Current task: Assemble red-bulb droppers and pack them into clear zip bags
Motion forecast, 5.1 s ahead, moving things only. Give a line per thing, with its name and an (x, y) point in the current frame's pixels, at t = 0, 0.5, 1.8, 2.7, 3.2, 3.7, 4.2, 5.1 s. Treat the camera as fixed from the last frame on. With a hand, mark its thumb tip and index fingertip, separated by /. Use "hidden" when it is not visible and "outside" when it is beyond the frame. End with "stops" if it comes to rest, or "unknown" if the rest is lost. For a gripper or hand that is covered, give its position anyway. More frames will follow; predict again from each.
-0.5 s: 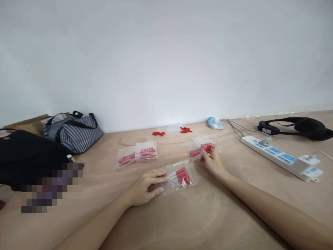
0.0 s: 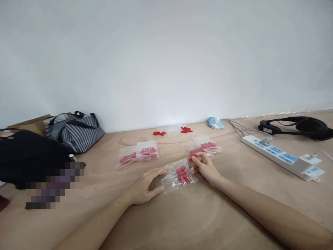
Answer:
clear zip bag of red-bulb droppers: (177, 176) (176, 176) (180, 170) (171, 156) (173, 155) stops
left hand: (162, 188)/(167, 168) (162, 188)/(168, 171) (168, 163)/(171, 158) (162, 167)/(166, 165) (163, 165)/(166, 165) (163, 164)/(167, 165) (164, 164)/(168, 164) (167, 162)/(169, 163)
right hand: (191, 156)/(196, 157) (183, 164)/(183, 167) (191, 168)/(193, 162) (183, 162)/(185, 163) (185, 162)/(185, 163) (187, 162)/(185, 162) (186, 163)/(184, 163) (182, 161)/(181, 162)

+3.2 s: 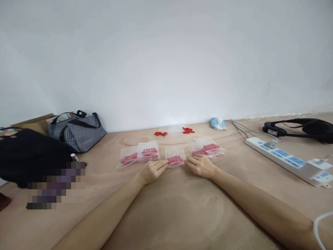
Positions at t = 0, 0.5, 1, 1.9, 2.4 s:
right hand: (188, 163)/(187, 164) (189, 163)/(187, 164) (188, 164)/(186, 165) (184, 163)/(183, 163) (181, 162)/(181, 163)

